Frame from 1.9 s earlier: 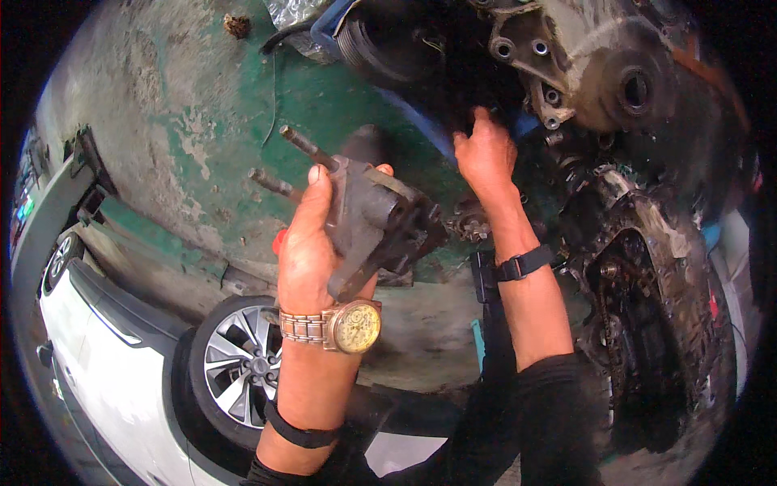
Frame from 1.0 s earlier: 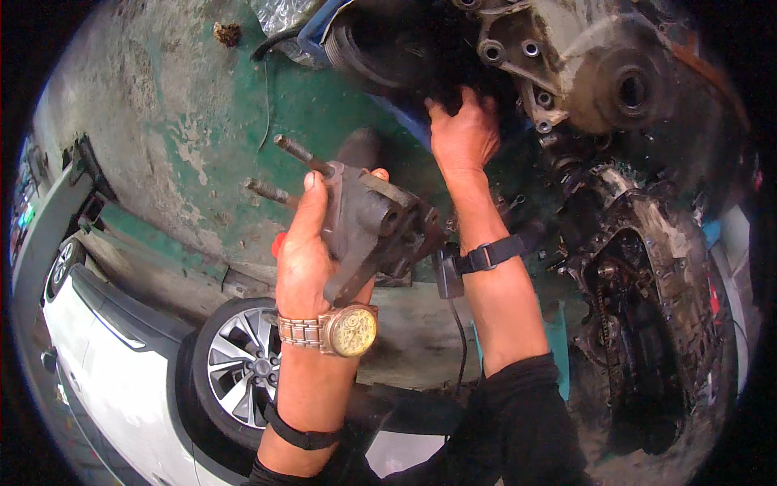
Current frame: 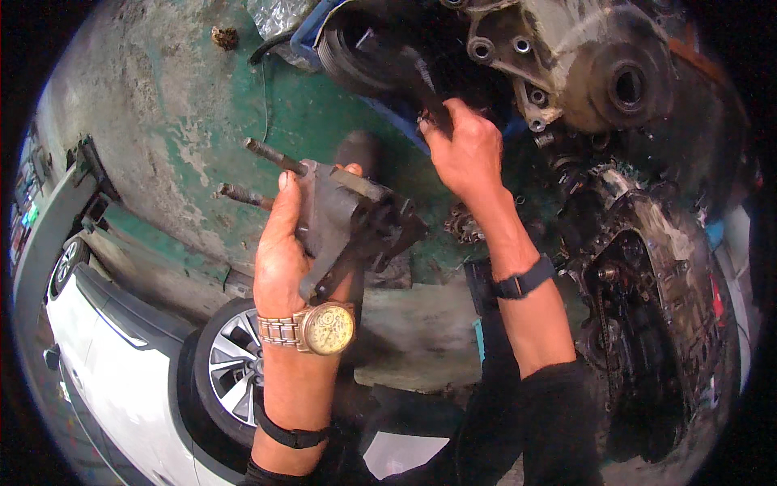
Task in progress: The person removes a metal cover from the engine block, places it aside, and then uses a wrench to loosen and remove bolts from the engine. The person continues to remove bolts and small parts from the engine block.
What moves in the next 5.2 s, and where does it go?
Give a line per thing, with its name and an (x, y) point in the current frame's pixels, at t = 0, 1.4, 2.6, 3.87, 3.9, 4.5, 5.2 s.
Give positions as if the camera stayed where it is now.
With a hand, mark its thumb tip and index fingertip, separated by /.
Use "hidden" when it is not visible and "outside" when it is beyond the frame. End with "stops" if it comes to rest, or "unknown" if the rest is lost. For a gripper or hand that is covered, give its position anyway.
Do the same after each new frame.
metal engine mount bracket with two studs: (346, 221) (348, 215) (347, 218) (337, 216) (337, 216) (332, 214) (321, 215)
long black timing chain guides: (422, 91) (429, 172) (454, 197) stops
left hand: (280, 177)/(320, 167) (283, 173)/(323, 164) (278, 173)/(321, 164) (280, 173)/(313, 164) (279, 173)/(312, 164) (271, 173)/(308, 158) (256, 177)/(296, 162)
right hand: (427, 126)/(444, 113) (442, 198)/(451, 183) (444, 125)/(449, 107) (490, 178)/(497, 171) (490, 179)/(499, 171) (425, 121)/(441, 91) (361, 89)/(380, 63)

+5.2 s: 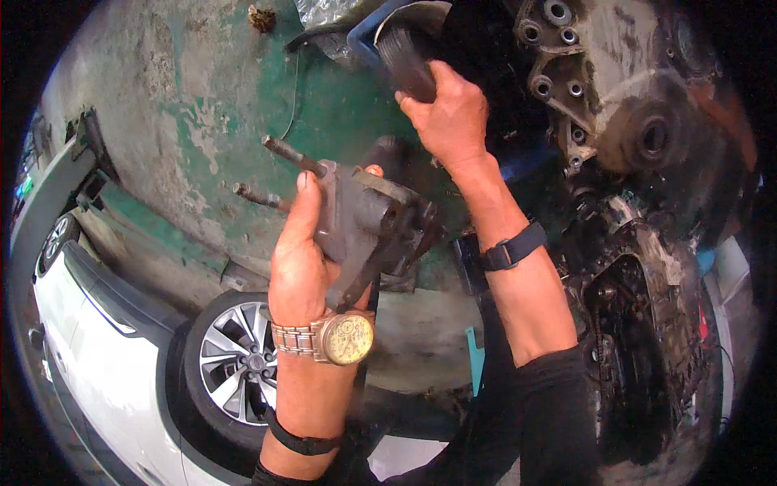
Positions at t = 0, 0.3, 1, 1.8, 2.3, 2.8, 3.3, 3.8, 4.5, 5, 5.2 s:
metal engine mount bracket with two studs: (367, 224) (359, 220) (372, 216) (372, 207) (386, 207) (453, 206) (471, 139) (430, 65) (439, 60) stops
black grooved crankshaft pulley: (409, 63) (421, 81) (511, 186) (404, 46) (417, 64) stops
left hand: (300, 176)/(344, 166) (293, 176)/(336, 166) (308, 171)/(348, 165) (300, 159)/(345, 154) (317, 155)/(358, 149) (381, 163)/(411, 163) (344, 157)/(364, 154) (375, 157)/(396, 165) (363, 155)/(387, 163) (400, 165)/(413, 173) (408, 170)/(420, 176)
right hand: (403, 96)/(425, 73) (427, 118)/(444, 89) (504, 219)/(516, 203) (404, 78)/(424, 62) (434, 232)/(439, 163) (431, 276)/(461, 161) (437, 181)/(464, 117) (413, 98)/(438, 63) (458, 180)/(481, 153) (466, 226)/(503, 220) (460, 228)/(499, 220)

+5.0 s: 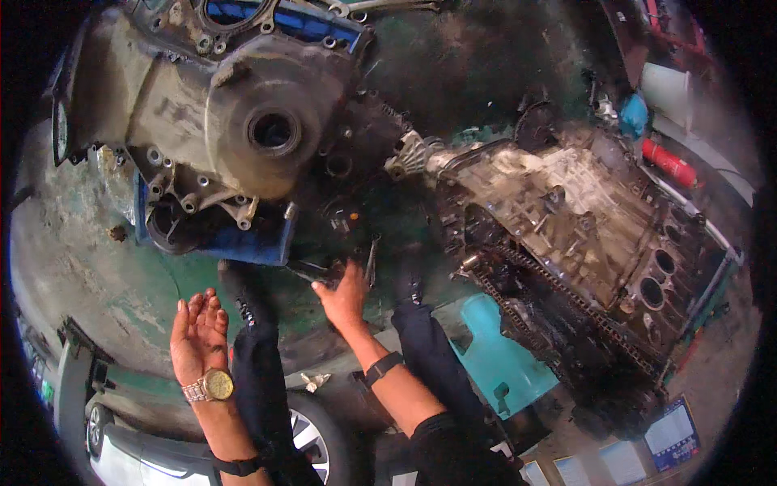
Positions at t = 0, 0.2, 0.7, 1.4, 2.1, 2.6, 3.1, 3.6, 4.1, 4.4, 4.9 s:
long black timing chain guides: (313, 272) (314, 273) (312, 269) (320, 268) (337, 271) (360, 275) (279, 228) (300, 233) (295, 231) stops
right hand: (318, 283)/(350, 256) (317, 286)/(352, 256) (314, 283)/(334, 243) (332, 285)/(333, 265) (361, 293)/(358, 276) (409, 301)/(406, 276) (306, 265)/(311, 250) (311, 255)/(327, 236) (323, 273)/(337, 257) (296, 265)/(295, 270) (292, 250)/(294, 255)

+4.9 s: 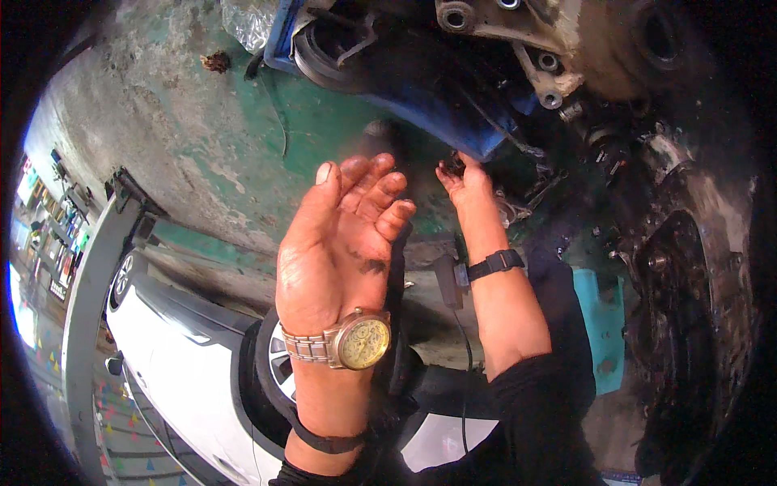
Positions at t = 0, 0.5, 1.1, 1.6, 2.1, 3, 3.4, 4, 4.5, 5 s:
small dark metal chain tensioner: (453, 164) (474, 206) (494, 144) hidden hidden hidden hidden hidden hidden hidden
metal water pump with pulley: (510, 211) (510, 211) hidden hidden (498, 204) (500, 209) (474, 236) (453, 124) (474, 125) (474, 125)
steel wrench: (546, 195) (546, 195) (546, 195) (546, 195) (546, 195) (546, 195) (546, 195) (546, 195) (546, 195) (529, 186)
left hand: (317, 167)/(362, 161) (332, 162)/(373, 158) (338, 162)/(373, 161) (326, 168)/(371, 162) (332, 164)/(375, 161) (345, 163)/(390, 162) (334, 156)/(375, 156) unknown
right hand: (458, 143)/(454, 149) (459, 201)/(464, 194) (457, 148)/(471, 135) (431, 108)/(453, 93) (499, 217)/(523, 213) (513, 192)/(506, 194) (496, 229)/(492, 221) (465, 99)/(470, 103) (485, 202)/(495, 194) (507, 188)/(519, 195)

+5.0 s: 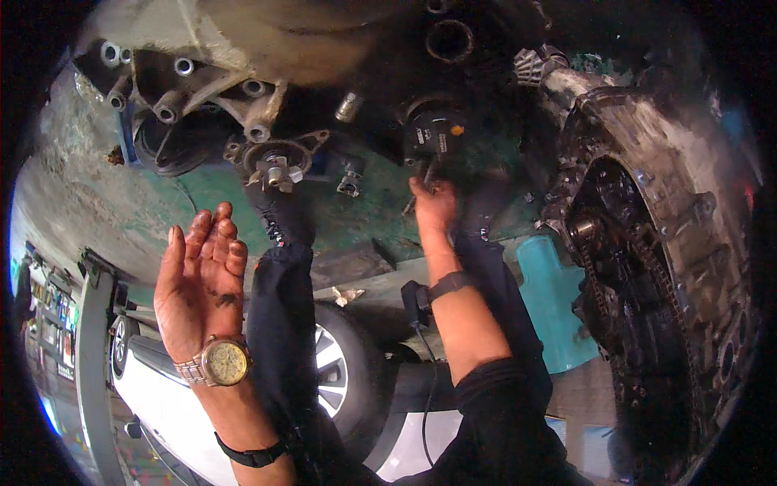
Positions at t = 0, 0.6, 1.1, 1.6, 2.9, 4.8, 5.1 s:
steel wrench: (429, 174) (366, 170) (370, 181) stops
steel wrench: (420, 194) (420, 194) (412, 175) (383, 178) stops
left hand: (172, 231)/(203, 217) (177, 230)/(206, 214) (170, 237)/(200, 220) (172, 245)/(207, 223) (309, 266)/(314, 268) (315, 292)/(320, 289) (182, 277)/(191, 270)
right hand: (412, 180)/(429, 183) (357, 193)/(378, 176) (409, 180)/(422, 182) (398, 161)/(404, 162) (388, 279)/(390, 275) (473, 271)/(473, 265) (509, 218)/(511, 212)

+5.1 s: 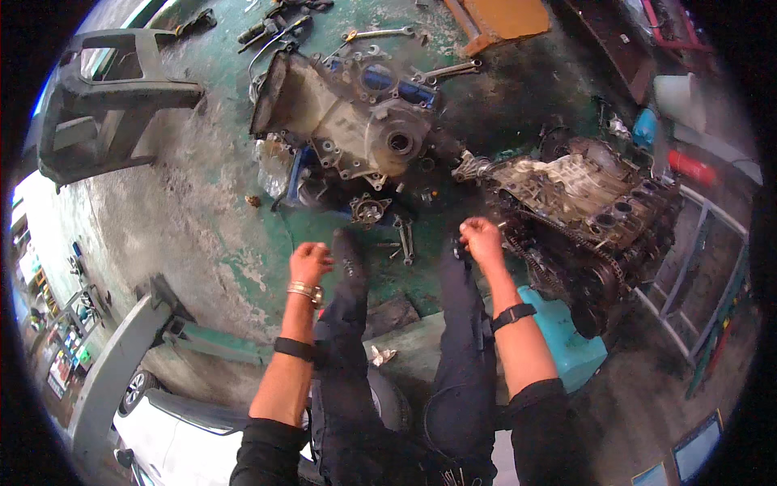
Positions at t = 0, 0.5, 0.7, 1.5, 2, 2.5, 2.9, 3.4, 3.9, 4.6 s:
shiny steel socket: hidden hidden hidden hidden hidden hidden hidden hidden (456, 209) (448, 237)
left hand: (322, 244)/(323, 247) (314, 203)/(314, 210) (329, 185)/(325, 194) (339, 195)/(337, 200) (332, 198)/(330, 203) (340, 205)/(340, 209) (347, 211)/(347, 213) (345, 213)/(346, 215) (351, 218)/(352, 219) (417, 235)/(420, 235)
right hand: (463, 226)/(464, 225) (473, 142)/(479, 142) (474, 142)/(479, 137) (469, 158)/(468, 151) (466, 156)/(470, 151) (465, 167)/(469, 156) (455, 161)/(467, 150) (458, 170)/(463, 155) (455, 212)/(460, 215) (458, 239)/(444, 246)

